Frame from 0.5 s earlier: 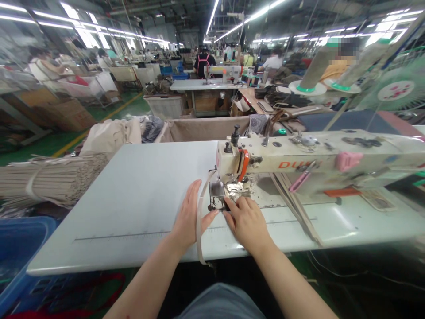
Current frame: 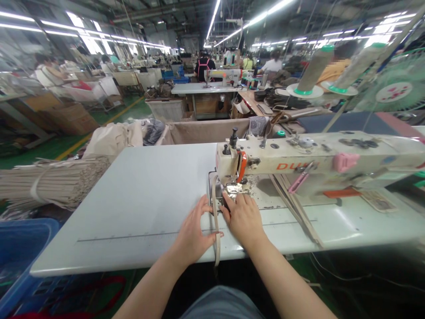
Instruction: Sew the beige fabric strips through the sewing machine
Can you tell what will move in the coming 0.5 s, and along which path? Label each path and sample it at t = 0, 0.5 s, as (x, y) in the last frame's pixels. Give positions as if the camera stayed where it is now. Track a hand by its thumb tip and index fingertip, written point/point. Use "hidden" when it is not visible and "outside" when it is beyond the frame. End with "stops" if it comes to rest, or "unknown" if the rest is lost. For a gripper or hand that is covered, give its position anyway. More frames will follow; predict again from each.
right hand: (222, 205)/(224, 192) (233, 210)/(235, 203)

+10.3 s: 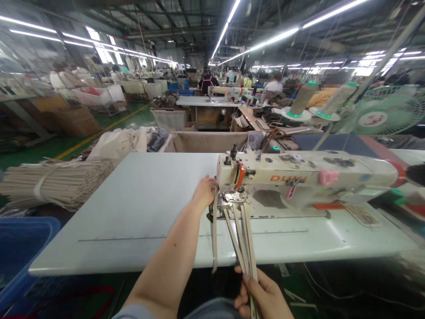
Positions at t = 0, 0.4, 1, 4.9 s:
bunch of beige fabric strips: (245, 251) (241, 237) (239, 231) (241, 238)
right hand: (241, 265)/(235, 267) (233, 250)/(232, 253) (230, 241)/(233, 252) (236, 252)/(236, 252)

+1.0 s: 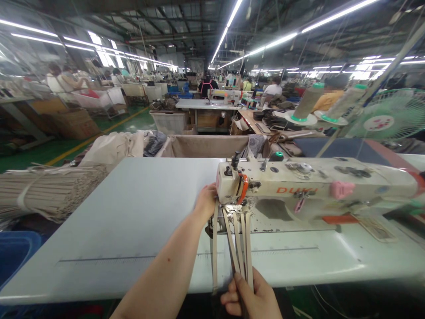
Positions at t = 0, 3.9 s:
right hand: (231, 264)/(234, 274) (239, 278)/(238, 274)

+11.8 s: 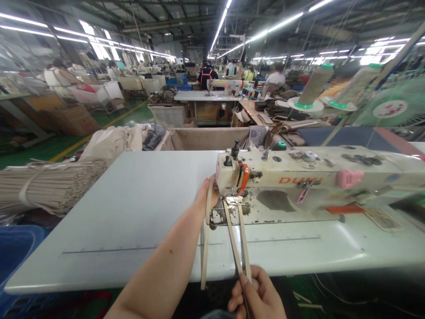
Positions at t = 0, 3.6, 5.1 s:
right hand: (238, 269)/(241, 275) (243, 270)/(240, 255) (239, 268)/(235, 253)

